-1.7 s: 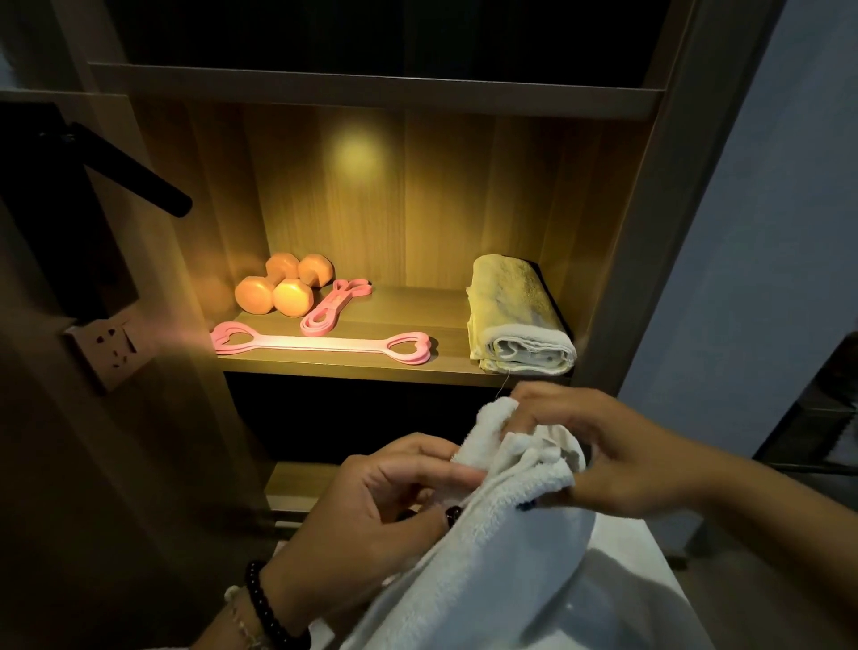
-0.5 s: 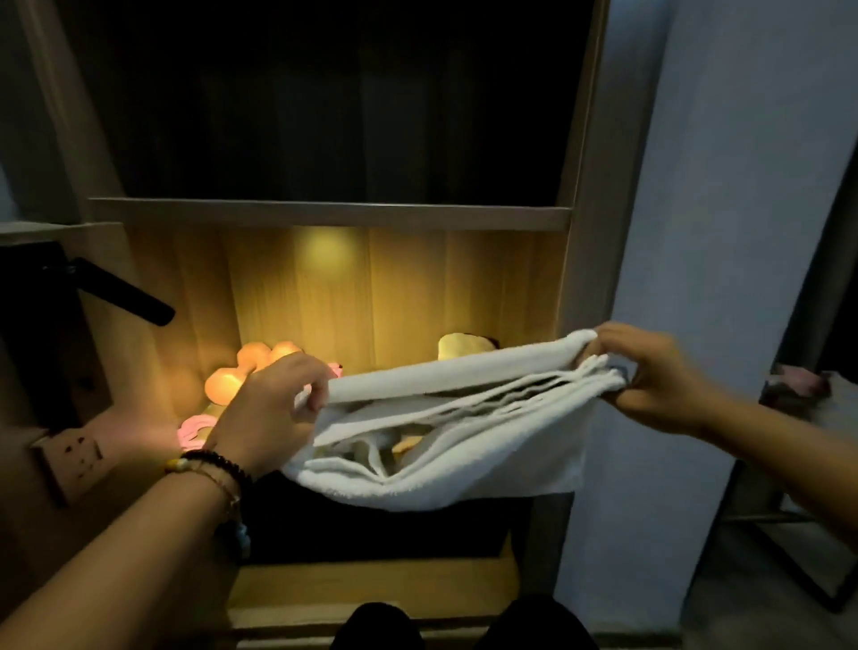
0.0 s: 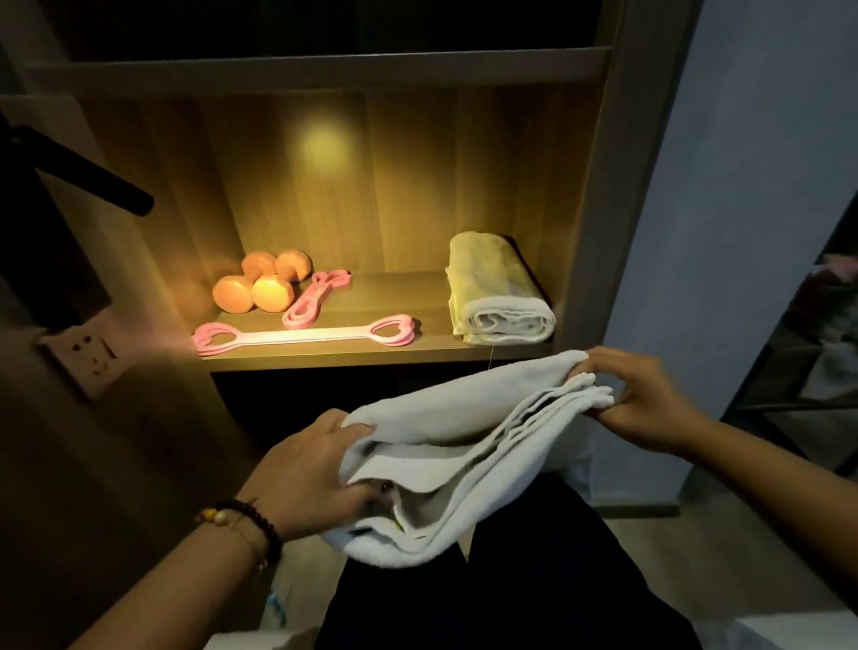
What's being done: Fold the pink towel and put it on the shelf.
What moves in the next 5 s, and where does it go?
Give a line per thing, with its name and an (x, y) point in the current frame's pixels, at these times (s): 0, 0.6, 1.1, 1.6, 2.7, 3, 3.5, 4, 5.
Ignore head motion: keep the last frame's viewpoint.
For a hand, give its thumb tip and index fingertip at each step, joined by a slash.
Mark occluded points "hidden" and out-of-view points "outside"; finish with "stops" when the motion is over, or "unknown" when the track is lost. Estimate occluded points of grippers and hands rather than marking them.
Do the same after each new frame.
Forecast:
white towel: (463, 456) (467, 445) (473, 453) (472, 446) (485, 431) (475, 390) (493, 516) (493, 585) (462, 557)
left hand: (386, 482)/(384, 425) (384, 478)/(396, 466) (408, 462)/(389, 431) (369, 385)/(371, 404) (361, 442)/(357, 445) (363, 338)/(352, 341) (319, 530)/(354, 481) (372, 564)/(347, 583) (408, 500)/(374, 461)
right hand: (571, 401)/(569, 390) (568, 436)/(562, 420) (571, 451)/(562, 432) (576, 449)/(570, 434) (612, 408)/(601, 392) (597, 377)/(594, 356) (641, 526)/(640, 502) (691, 543)/(688, 566) (504, 493)/(538, 454)

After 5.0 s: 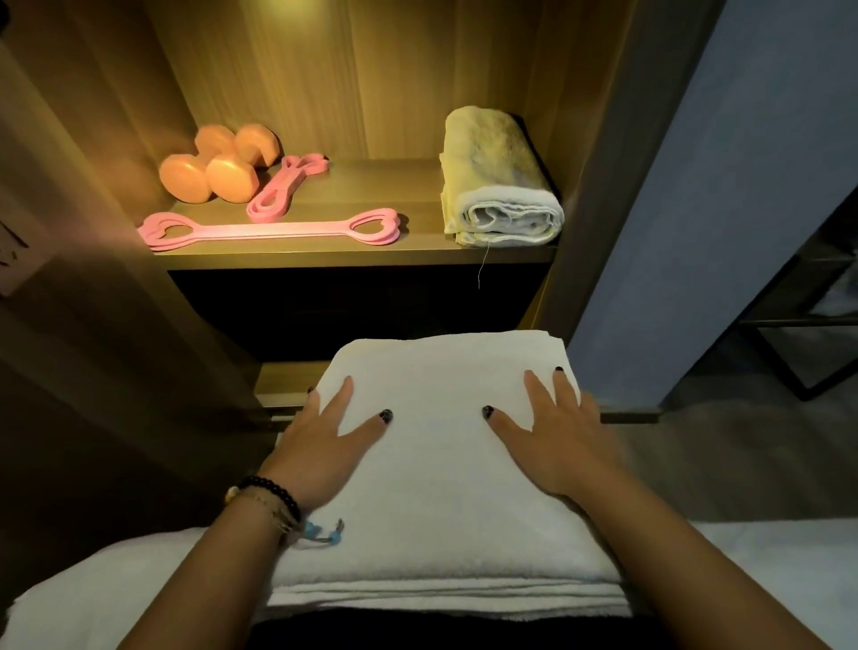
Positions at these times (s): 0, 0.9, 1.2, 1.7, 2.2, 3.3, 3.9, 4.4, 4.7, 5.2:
white towel: (442, 469) (467, 468) (478, 402) (408, 462) (402, 445) (464, 452) (478, 437) (476, 400) (479, 343) (505, 337)
left hand: (385, 413)/(350, 372) (368, 416)/(376, 394) (419, 380)/(399, 332) (363, 380)/(395, 391) (388, 417)/(404, 421) unknown
right hand: (491, 408)/(530, 368) (536, 379)/(537, 376) (464, 299)/(484, 255) (405, 430)/(376, 347) (400, 431)/(404, 346) (431, 278)/(447, 277) (484, 249)/(517, 242) (502, 197)/(500, 222) (503, 147)/(500, 155) (520, 114)/(505, 142)

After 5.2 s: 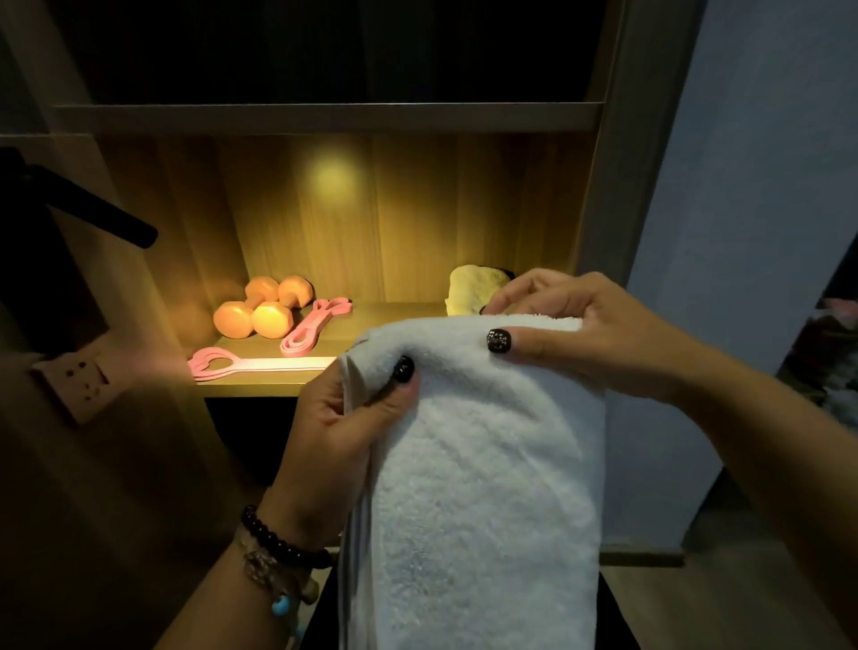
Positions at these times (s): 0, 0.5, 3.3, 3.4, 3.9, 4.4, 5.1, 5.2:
white towel: (480, 482) (467, 523) hidden (483, 291) (497, 279) stops
left hand: (420, 378)/(434, 341) (433, 515)/(427, 440) unknown
right hand: (485, 340)/(481, 344) (455, 360)/(484, 348) unknown

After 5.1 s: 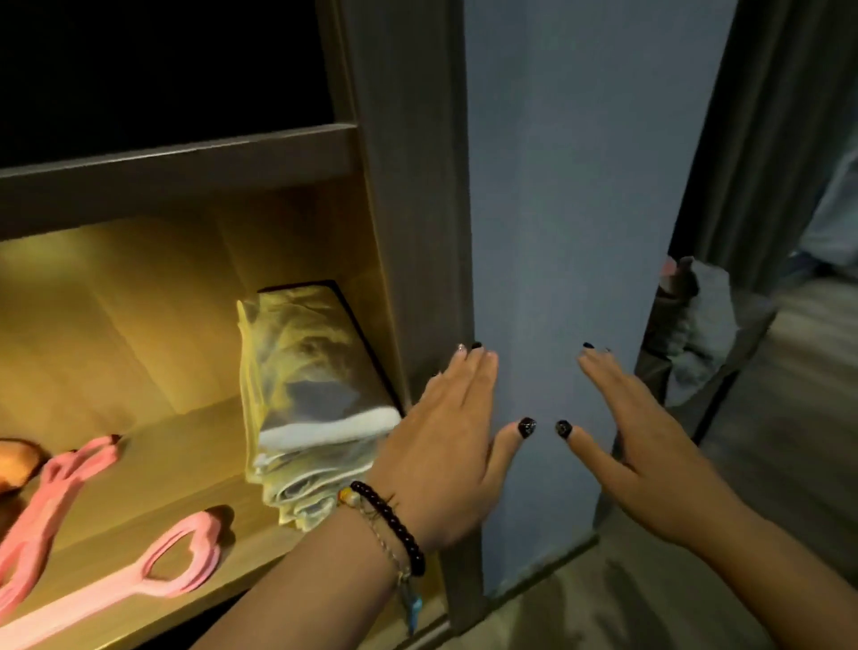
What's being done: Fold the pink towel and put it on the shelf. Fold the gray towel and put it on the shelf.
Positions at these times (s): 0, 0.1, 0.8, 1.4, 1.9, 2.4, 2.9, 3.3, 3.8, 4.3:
pink towel: (668, 271) (668, 271) (668, 271) (668, 271) (668, 271) (668, 271) (668, 271) (650, 275) (646, 201) (715, 71)
left hand: (523, 418)/(494, 336) (551, 389)/(527, 313) (746, 238)/(708, 195) (791, 195)/(758, 158) (779, 199)/(753, 161) (742, 223)/(696, 211) (673, 237)/(648, 239) (638, 262)/(620, 268) (620, 173)/(611, 187) (697, 49)/(676, 68)
right hand: (562, 432)/(576, 350) (595, 411)/(612, 341) (810, 258)/(815, 204) (840, 206)/(844, 172) (824, 184)/(818, 165) (816, 189)/(798, 184) (734, 203)/(728, 198) (709, 227)/(706, 226) (707, 190)/(696, 188) (713, 105)/(701, 98)

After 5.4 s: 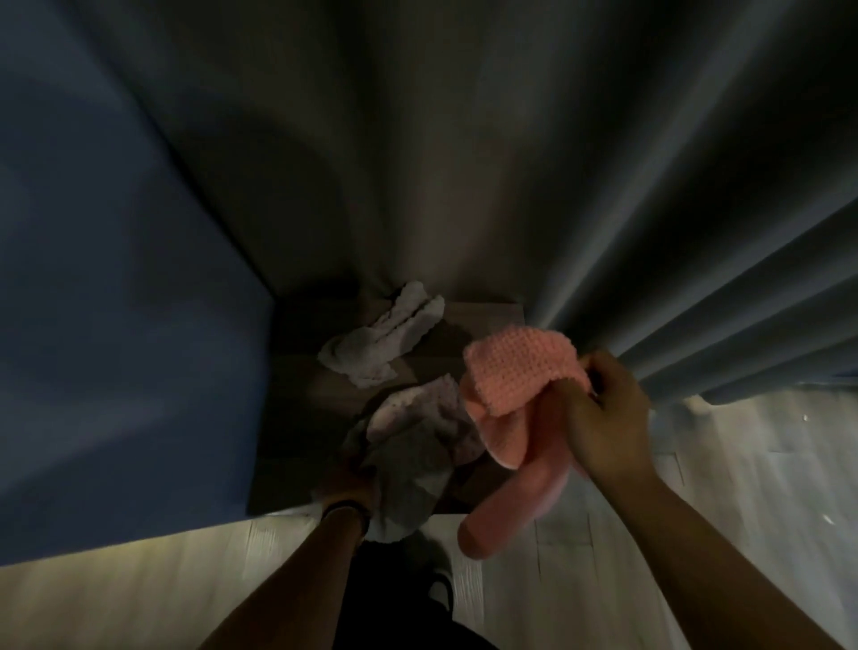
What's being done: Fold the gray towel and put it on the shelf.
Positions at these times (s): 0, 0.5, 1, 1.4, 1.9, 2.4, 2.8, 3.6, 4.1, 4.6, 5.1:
pink towel: (520, 415) (518, 386) (574, 449) outside outside outside outside outside outside outside outside
small fluffy gray towel: (382, 338) (382, 338) (354, 427) (259, 608) outside hidden hidden outside outside outside outside
bunch of gray and dotted white cloths: (409, 456) (388, 411) (400, 384) (400, 384) (400, 384) (400, 384) (400, 384) hidden hidden hidden hidden
left hand: (378, 459)/(360, 449) (367, 354)/(356, 358) (287, 364)/(292, 363) (208, 572)/(232, 555) unknown
right hand: (562, 372)/(559, 382) (556, 352)/(559, 364) (621, 347)/(653, 351) (396, 610)/(394, 448) outside unknown

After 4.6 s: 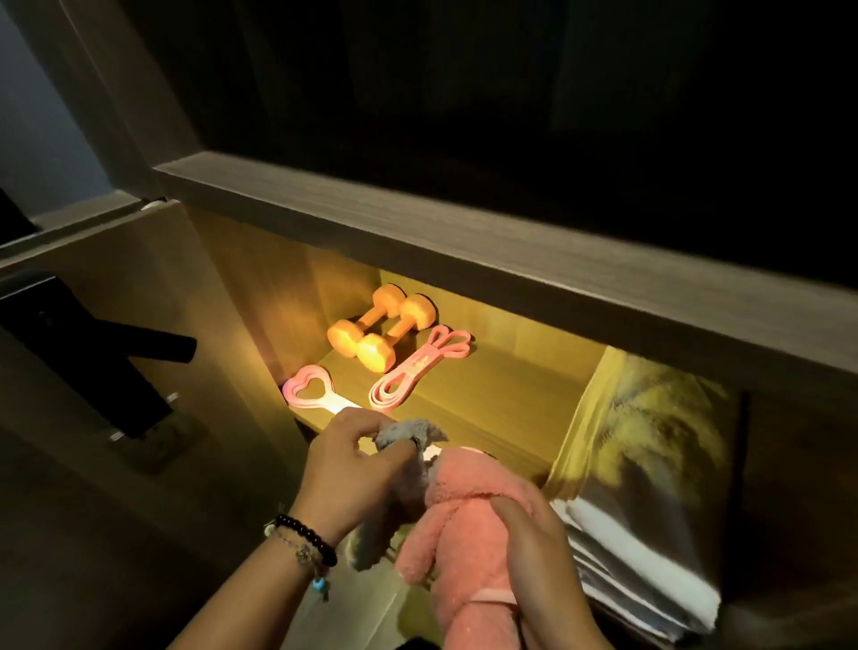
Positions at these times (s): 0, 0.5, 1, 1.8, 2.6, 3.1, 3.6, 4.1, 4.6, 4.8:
pink towel: (469, 543) outside (451, 628) (449, 626) outside outside outside outside outside outside
small fluffy gray towel: (399, 462) (393, 559) (416, 426) (455, 444) stops
left hand: (407, 437)/(407, 437) (372, 525)/(381, 527) (383, 354)/(386, 354) (409, 535)/(419, 520) outside outside outside (371, 647)/outside outside outside
right hand: (491, 495)/(485, 468) (495, 620)/(489, 588) (510, 572)/(504, 546) (515, 577)/(500, 550) outside outside outside outside outside outside

